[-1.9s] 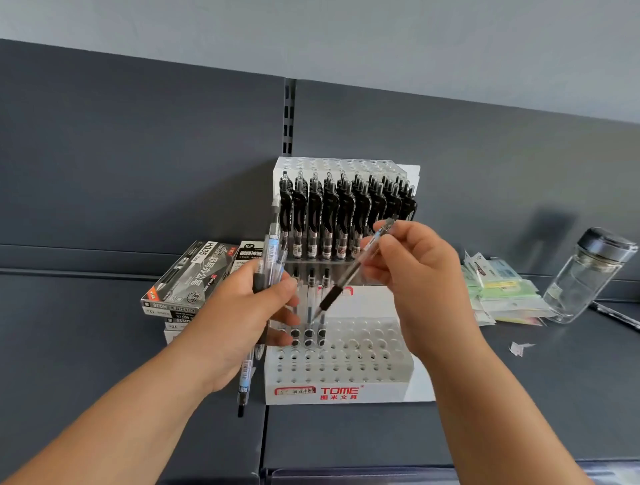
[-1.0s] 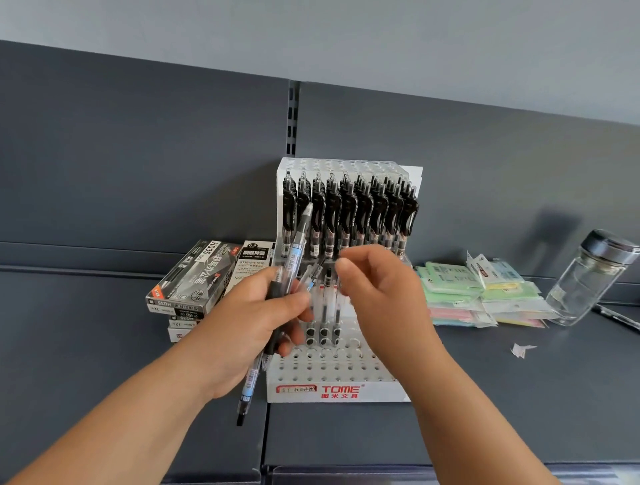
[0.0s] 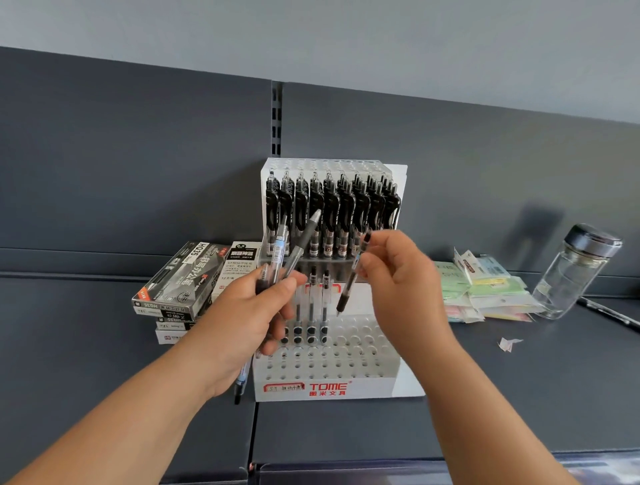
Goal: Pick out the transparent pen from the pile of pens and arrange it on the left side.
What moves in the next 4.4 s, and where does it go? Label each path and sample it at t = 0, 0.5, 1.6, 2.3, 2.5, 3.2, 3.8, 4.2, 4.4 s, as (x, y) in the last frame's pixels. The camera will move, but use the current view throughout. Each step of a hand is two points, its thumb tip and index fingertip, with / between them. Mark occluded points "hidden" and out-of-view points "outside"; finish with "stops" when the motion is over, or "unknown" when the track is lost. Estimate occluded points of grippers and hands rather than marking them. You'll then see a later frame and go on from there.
bunch of transparent pens: (270, 290) (279, 294) (272, 281) (285, 285) (292, 285) hidden hidden hidden hidden
transparent pen with black grip: (353, 274) (340, 306) stops
transparent pen with black grip: (295, 255) (316, 268) (356, 285) (353, 304) stops
transparent pen with black grip: hidden hidden (285, 251) (298, 254) (307, 256) (398, 268) (369, 306) stops
transparent pen with black grip: hidden hidden hidden hidden hidden (282, 325) (299, 313) (351, 285) (371, 270)
left hand: (293, 279)/(307, 277) (302, 293)/(305, 294) (297, 266)/(306, 257) (308, 268)/(315, 276) (314, 278)/(302, 296) (318, 260)/(313, 289) (313, 262)/(324, 276) (312, 248)/(319, 251) (317, 249)/(318, 251)
right hand: (365, 253)/(356, 243) (351, 264)/(346, 261) (355, 266)/(354, 265) (361, 290)/(356, 298) (363, 288)/(360, 295) (413, 232)/(403, 245) (369, 280)/(371, 294) (381, 277)/(376, 290) (406, 285)/(401, 269)

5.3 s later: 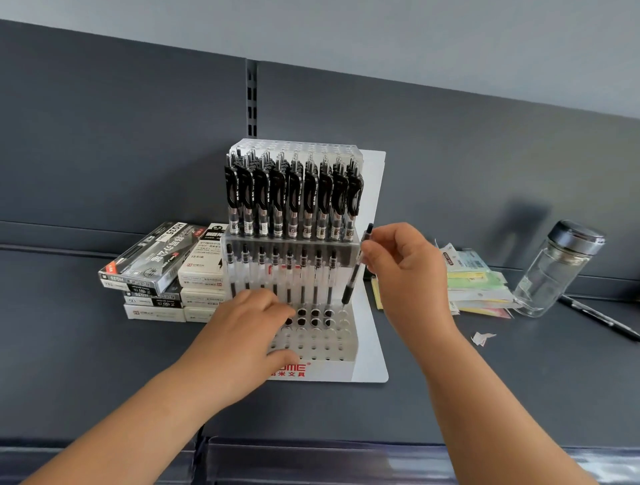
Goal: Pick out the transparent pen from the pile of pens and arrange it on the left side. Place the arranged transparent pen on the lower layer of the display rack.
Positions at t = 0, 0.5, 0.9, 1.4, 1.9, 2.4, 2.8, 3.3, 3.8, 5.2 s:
transparent pen with black grip: (357, 267) (346, 289) (345, 290) hidden hidden hidden hidden hidden hidden hidden
left hand: (311, 345)/(307, 290) (310, 344)/(311, 296) (308, 344)/(307, 295) (125, 334)/(104, 258) outside unknown
right hand: (366, 242)/(365, 242) (350, 268)/(350, 273) (351, 263)/(356, 262) (186, 300)/(204, 259) outside unknown

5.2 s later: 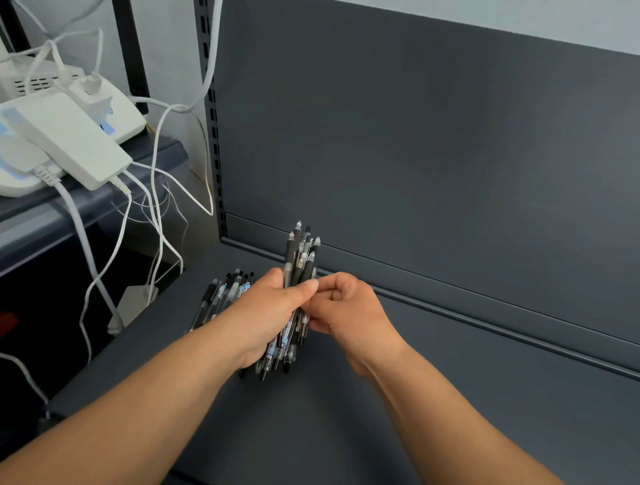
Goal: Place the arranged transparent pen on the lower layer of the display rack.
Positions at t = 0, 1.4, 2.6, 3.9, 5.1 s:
bunch of transparent pens: (292, 298) (574, 379) outside outside outside
left hand: (317, 278)/(308, 278) (620, 369)/(623, 364) outside outside outside
right hand: (297, 298)/(305, 291) outside unknown

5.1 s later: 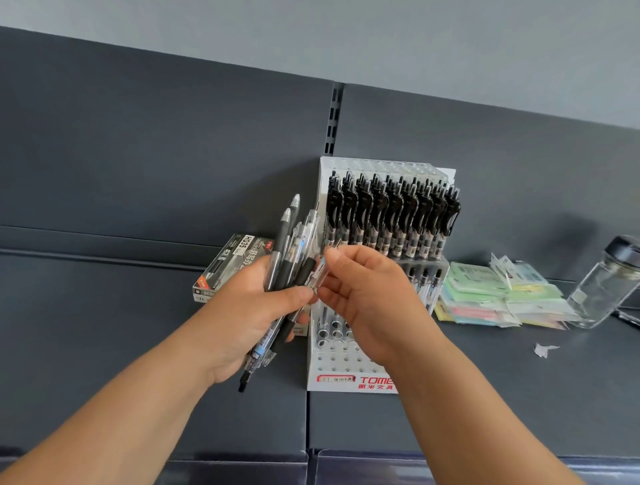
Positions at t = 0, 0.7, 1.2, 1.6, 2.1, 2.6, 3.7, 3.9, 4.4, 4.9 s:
bunch of transparent pens: (280, 288) (263, 297) (278, 295) (285, 299) (272, 288) (279, 288) (294, 294) (307, 296) (301, 294) (307, 298)
transparent pen with black grip: (305, 295) (349, 289) (340, 313) stops
transparent pen with black grip: hidden hidden hidden (343, 288) (334, 303) (388, 278) (355, 314) stops
transparent pen with black grip: hidden hidden hidden hidden hidden hidden (342, 257) (359, 267) (388, 283) (369, 310)
left hand: (313, 289)/(318, 264) (295, 297)/(297, 282) (315, 303)/(307, 285) (329, 304)/(314, 286) (310, 272)/(295, 264) (311, 263)/(304, 264) (329, 288)/(326, 277) (343, 296)/(340, 284) (329, 278)/(332, 274) (335, 287)/(335, 288)
right hand: (324, 252)/(324, 263) (356, 261)/(355, 267) (349, 266)/(351, 275) (378, 247)/(372, 249) (353, 305)/(346, 303) (380, 250)/(376, 252) (375, 255)/(372, 256) (378, 246)/(374, 250) (396, 256)/(396, 258) (373, 282)/(379, 289)

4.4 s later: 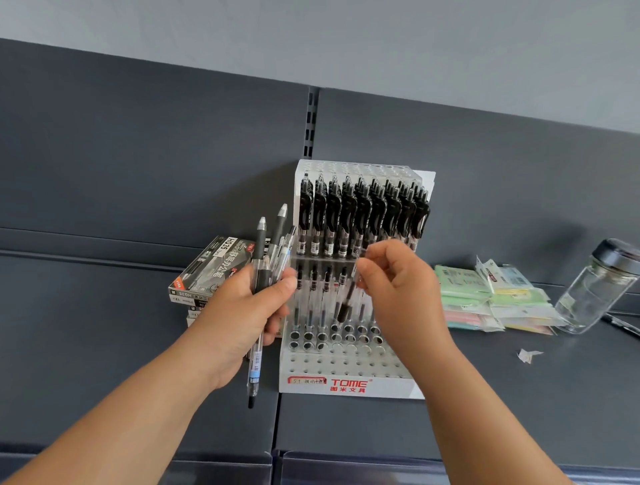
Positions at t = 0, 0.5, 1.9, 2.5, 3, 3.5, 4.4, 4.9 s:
bunch of transparent pens: (265, 295) (269, 299) (271, 300) (286, 302) (293, 307) (291, 302) (297, 310) (294, 292)
transparent pen with black grip: (352, 285) (337, 312) (340, 318) (340, 318) (340, 318) (340, 318) hidden hidden
transparent pen with black grip: hidden hidden (363, 292) (352, 318) stops
transparent pen with black grip: hidden hidden hidden hidden (347, 280) (400, 266) (367, 320) (367, 320)
transparent pen with black grip: hidden hidden hidden hidden hidden (311, 256) (352, 283) (352, 307)
left hand: (294, 279)/(298, 276) (298, 289)/(299, 289) (299, 265)/(292, 282) (314, 289)/(313, 287) (326, 300)/(324, 296) (322, 282)/(317, 286) (340, 302)/(340, 297) (329, 282)/(338, 270)
right hand: (361, 258)/(359, 260) (342, 284)/(347, 291) (367, 269)/(364, 266) (358, 274)/(359, 280) (365, 257)/(369, 266) (425, 245)/(416, 249) (375, 257)/(365, 261) (356, 309)/(351, 313)

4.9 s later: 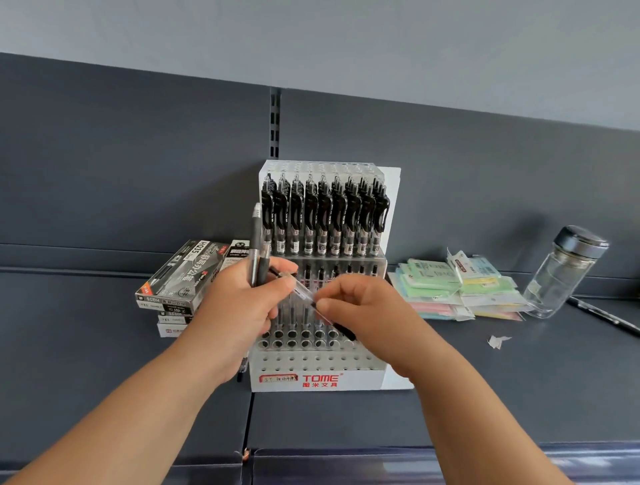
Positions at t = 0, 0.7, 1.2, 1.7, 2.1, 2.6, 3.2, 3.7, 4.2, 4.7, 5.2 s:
bunch of transparent pens: (255, 290) (262, 295) (272, 304) hidden hidden hidden hidden hidden hidden hidden hidden
transparent pen with black grip: (312, 302) (355, 283) (348, 311) (349, 316) (349, 316) (349, 316) (349, 316) hidden hidden hidden hidden
transparent pen with black grip: hidden hidden hidden (325, 298) (333, 302) (376, 292) (370, 286) (365, 307) (366, 308) (370, 304) (365, 307)
transparent pen with black grip: hidden hidden hidden (283, 299) (270, 279) (289, 282) (301, 294) (306, 295) (310, 296) (309, 302) (306, 304)
left hand: (291, 279)/(298, 267) (291, 270)/(297, 276) (293, 282)/(296, 291) (303, 296)/(313, 306) (298, 276)/(297, 288) (294, 269)/(304, 287) (306, 278)/(322, 286) (307, 278)/(325, 278) (312, 281)/(327, 280) (309, 285)/(324, 281) (307, 288)/(322, 284)
right hand: (317, 304)/(312, 308) (350, 275)/(354, 282) (348, 293)/(356, 295) (368, 258)/(367, 258) (369, 286)/(359, 288) (372, 265)/(368, 265) (377, 272)/(374, 273) (368, 293)/(364, 300) (373, 297)/(372, 308) (378, 297)/(375, 304) (371, 292)/(368, 301)

